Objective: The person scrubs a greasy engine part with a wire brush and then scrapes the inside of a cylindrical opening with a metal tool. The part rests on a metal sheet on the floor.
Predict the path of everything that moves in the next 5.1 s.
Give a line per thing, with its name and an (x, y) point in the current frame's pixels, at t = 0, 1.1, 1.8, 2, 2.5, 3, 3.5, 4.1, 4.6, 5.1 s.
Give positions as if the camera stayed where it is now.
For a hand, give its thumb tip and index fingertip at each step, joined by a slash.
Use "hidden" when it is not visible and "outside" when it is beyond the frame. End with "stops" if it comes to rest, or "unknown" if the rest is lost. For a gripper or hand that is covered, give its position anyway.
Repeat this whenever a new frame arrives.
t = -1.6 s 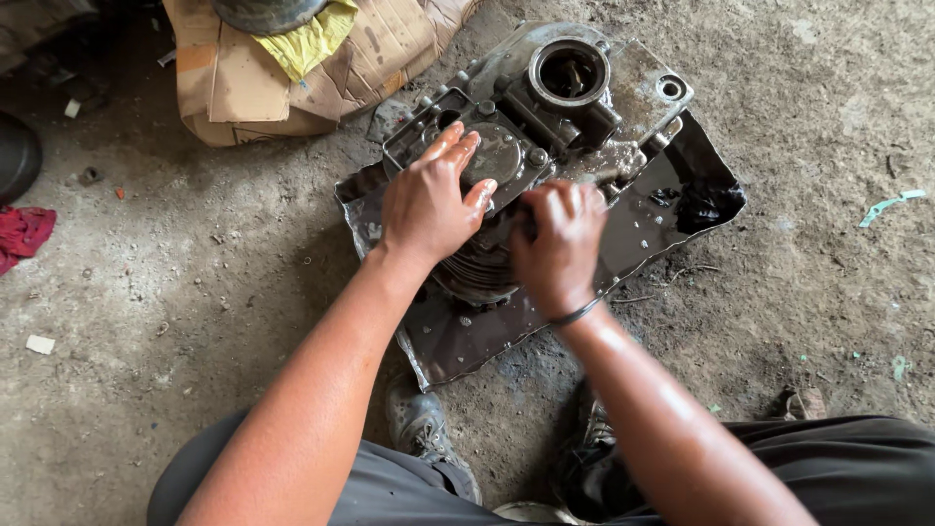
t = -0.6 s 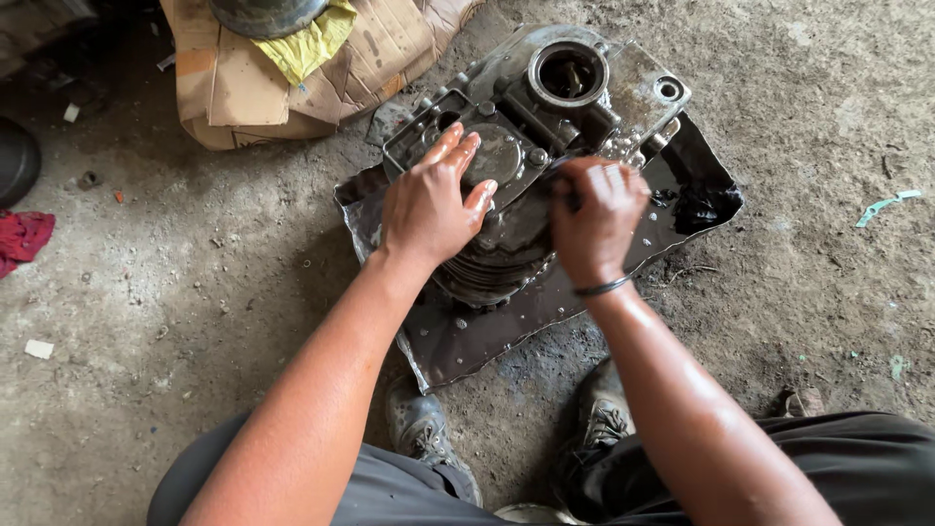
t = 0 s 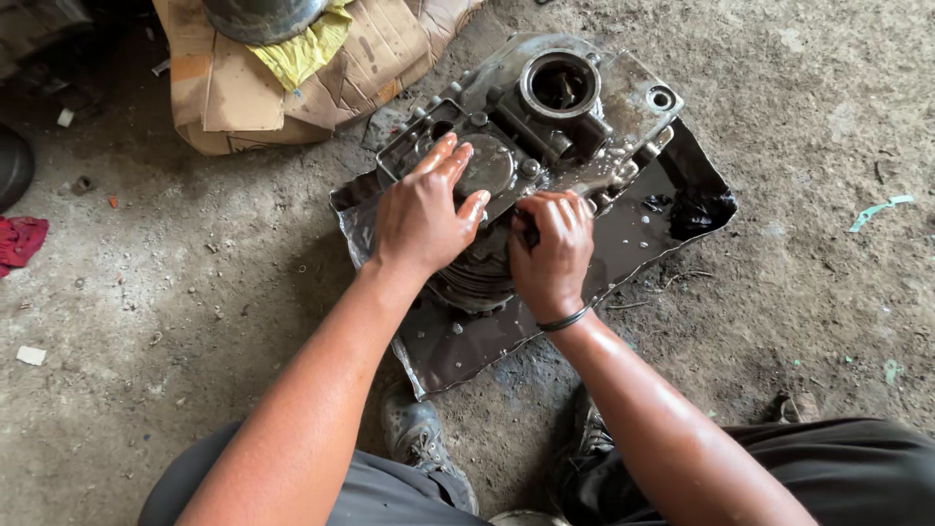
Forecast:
small dark scrubber: (526, 228) (575, 186) (557, 201) (492, 263) (512, 239) (507, 245) (497, 253) (524, 235) (528, 226) (529, 218)
left hand: (481, 194)/(461, 144) (482, 195)/(461, 146) (479, 194)/(462, 144) (478, 195)/(461, 146) (478, 193)/(462, 144) (487, 200)/(461, 143) (493, 208)/(462, 141) (494, 209)/(463, 144) (490, 208)/(459, 146) (486, 205)/(457, 143)
right hand: (531, 201)/(536, 194) (560, 188)/(564, 170) (550, 202)/(556, 184) (493, 259)/(495, 238) (517, 230)/(520, 211) (512, 237)/(516, 214) (504, 242)/(506, 229) (523, 222)/(529, 212) (524, 217)/(530, 207) (517, 215)/(525, 205)

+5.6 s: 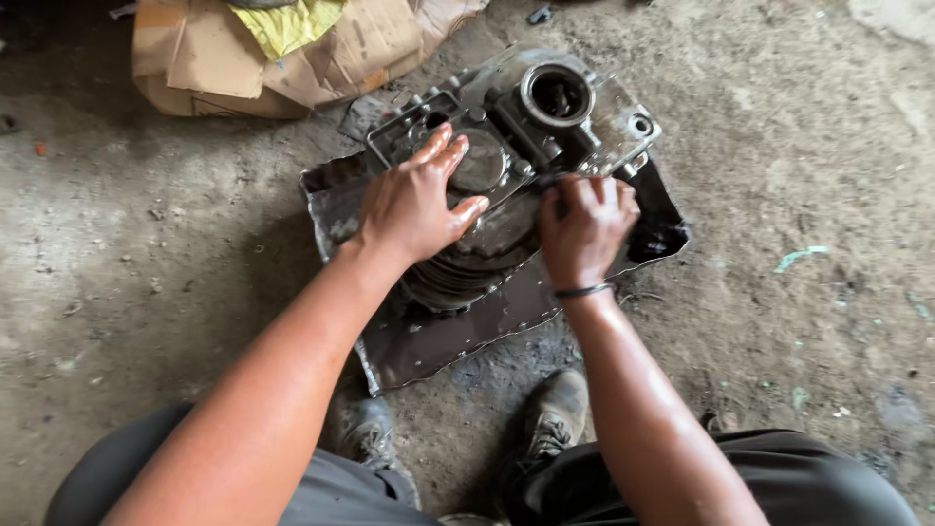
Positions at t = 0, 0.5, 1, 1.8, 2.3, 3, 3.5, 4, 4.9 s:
greasy metal engine casing: (508, 168) (509, 166) (511, 163) (516, 171) (525, 163) (497, 197) (514, 170) (518, 168) (509, 166)
small dark scrubber: (555, 196) (571, 187) (576, 186) (513, 228) hidden hidden hidden (578, 194) (620, 102)
left hand: (481, 203)/(460, 138) (480, 205)/(457, 138) (480, 206)/(457, 141) (489, 202)/(465, 137) (489, 197)/(459, 154) (481, 218)/(451, 162) (485, 204)/(463, 146) (487, 203)/(462, 148) (497, 200)/(438, 135)
right hand: (546, 197)/(553, 190) (553, 188)/(560, 181) (559, 182)/(561, 179) (517, 220)/(524, 217) (530, 216)/(536, 219) (550, 215)/(550, 212) (543, 209)/(543, 201) (571, 194)/(575, 185) (616, 110)/(636, 99)

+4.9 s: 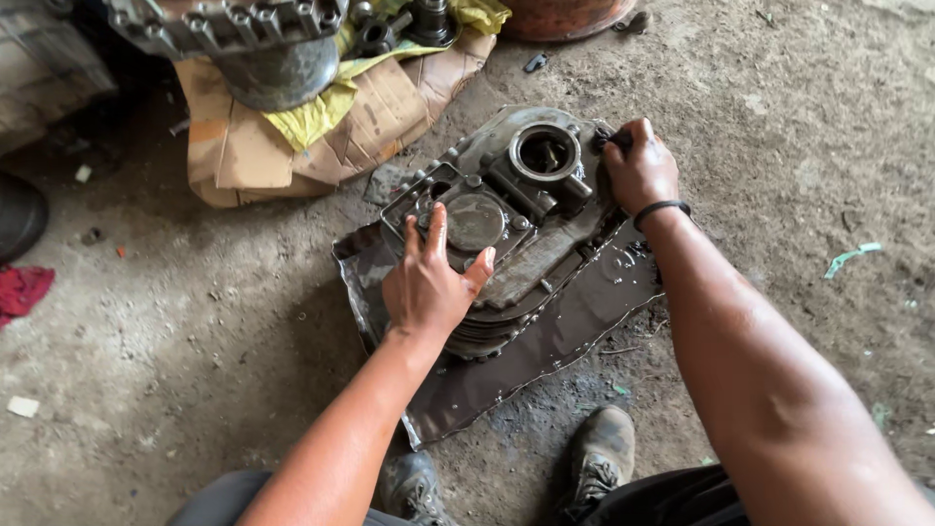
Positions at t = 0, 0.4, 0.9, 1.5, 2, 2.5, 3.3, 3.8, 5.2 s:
greasy metal engine casing: (508, 216) (501, 224) (489, 233) (491, 235) (502, 241) (506, 239) (505, 235) (506, 243) (504, 248)
small dark scrubber: (612, 140) (621, 155) (619, 184) (586, 225) (559, 241) (575, 195) (569, 228) (579, 187) (617, 165)
left hand: (494, 252)/(435, 200) (475, 248)/(425, 197) (451, 248)/(417, 183) (437, 224)/(406, 186) (562, 161)/(529, 159) (541, 160)/(535, 161) (534, 152)/(528, 146) (536, 156)/(528, 135) (538, 154)/(530, 136)
right hand: (609, 149)/(628, 135) (617, 159)/(640, 147) (615, 192)/(643, 185) (584, 239)/(594, 230) (571, 251)/(573, 234) (587, 203)/(590, 192) (561, 266)/(580, 226) (592, 207)/(585, 180) (629, 183)/(633, 177)

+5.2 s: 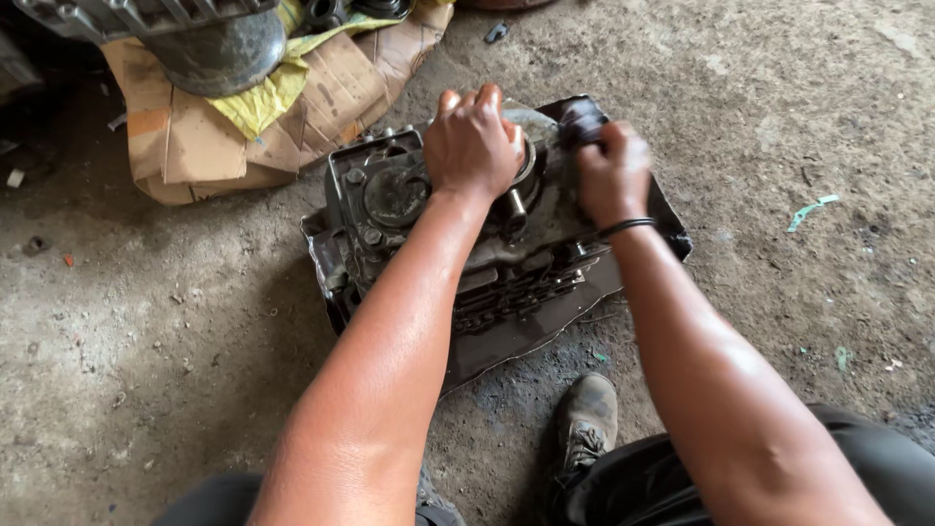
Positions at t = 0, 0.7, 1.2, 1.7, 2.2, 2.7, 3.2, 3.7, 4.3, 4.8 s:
greasy metal engine casing: (475, 219) (502, 188) (513, 173) (502, 184) (495, 231) (491, 224) (482, 216) stops
small dark scrubber: (581, 126) (627, 233) (602, 242) (633, 161) (559, 180) (551, 208) (556, 151) (554, 124) (564, 180) (547, 206)
left hand: (500, 118)/(491, 100) (499, 119)/(495, 115) (501, 116)/(496, 116) (505, 109)/(497, 108) (502, 131)/(470, 123) (454, 149)/(431, 151) (444, 153)/(427, 158) (441, 160)/(424, 155) (437, 157)/(419, 149) (439, 152)/(421, 148)
right hand: (595, 143)/(599, 137) (599, 254)/(610, 241) (579, 274)/(588, 265) (639, 166)/(641, 155) (553, 204)/(559, 175) (549, 227)/(559, 210) (571, 170)/(564, 133) (577, 150)/(552, 114) (577, 200)/(581, 170) (563, 224)/(564, 198)

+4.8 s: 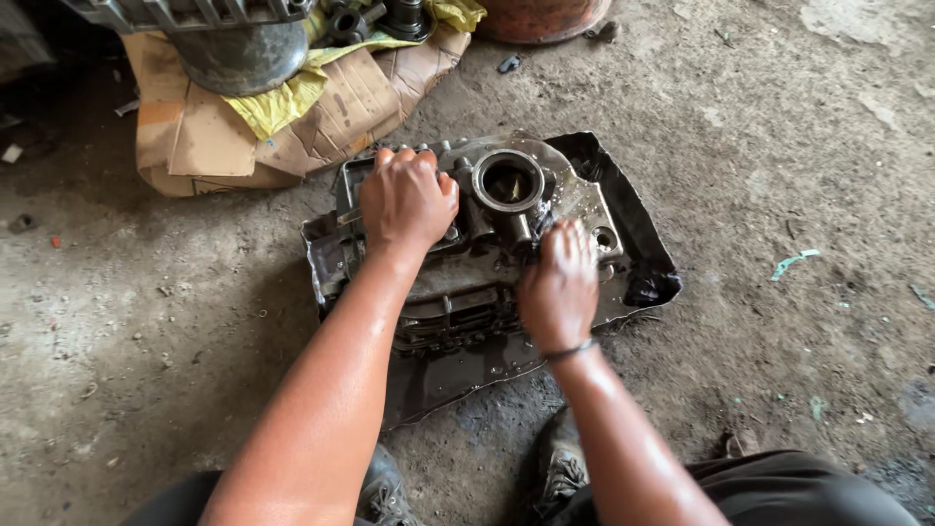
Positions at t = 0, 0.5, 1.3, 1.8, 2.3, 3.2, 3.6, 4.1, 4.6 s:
greasy metal engine casing: (475, 241) (472, 243) (489, 237) (525, 249) (508, 253) (505, 246) (493, 242) (485, 240) (481, 245)
small dark scrubber: (539, 238) (555, 201) (554, 208) (453, 264) (452, 264) (477, 266) stops
thin flat metal scraper blade: hidden hidden hidden hidden (425, 262) (617, 192) (601, 204) (595, 188) (595, 180)
left hand: (441, 177)/(424, 171) (441, 173)/(425, 168) (444, 166)/(432, 168) (431, 172)/(438, 163) (411, 203)/(434, 185) (506, 213)/(483, 173) (516, 189)/(477, 140) stops
right hand: (553, 257)/(557, 232) (561, 223)/(558, 193) (557, 247)/(553, 229) (479, 291)/(475, 254) (466, 301)/(467, 248) (606, 194)/(609, 195) (587, 191)/(590, 199) (583, 181)/(579, 194) (575, 181)/(574, 188)

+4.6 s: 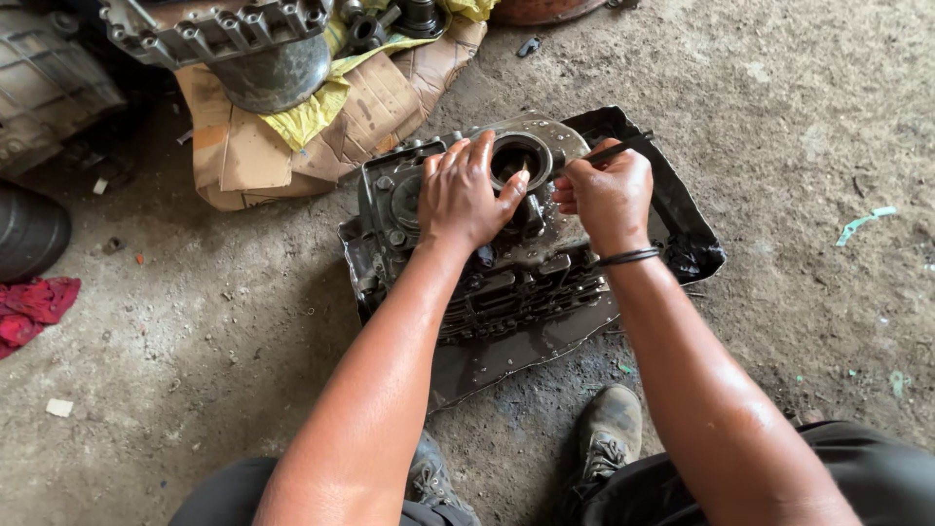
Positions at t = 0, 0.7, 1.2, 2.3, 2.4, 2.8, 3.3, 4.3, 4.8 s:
thin flat metal scraper blade: (599, 156) (582, 164) (586, 161) (602, 148) (603, 152) (595, 152) (610, 140) (607, 134) (580, 144)
right hand: (578, 160)/(577, 167) (571, 152)/(568, 161) (572, 163)/(569, 170) (576, 155)/(574, 164) (574, 156)/(572, 165) (573, 155)/(575, 167) (577, 153)/(576, 160) (575, 127)/(578, 144) (567, 139)/(571, 159)

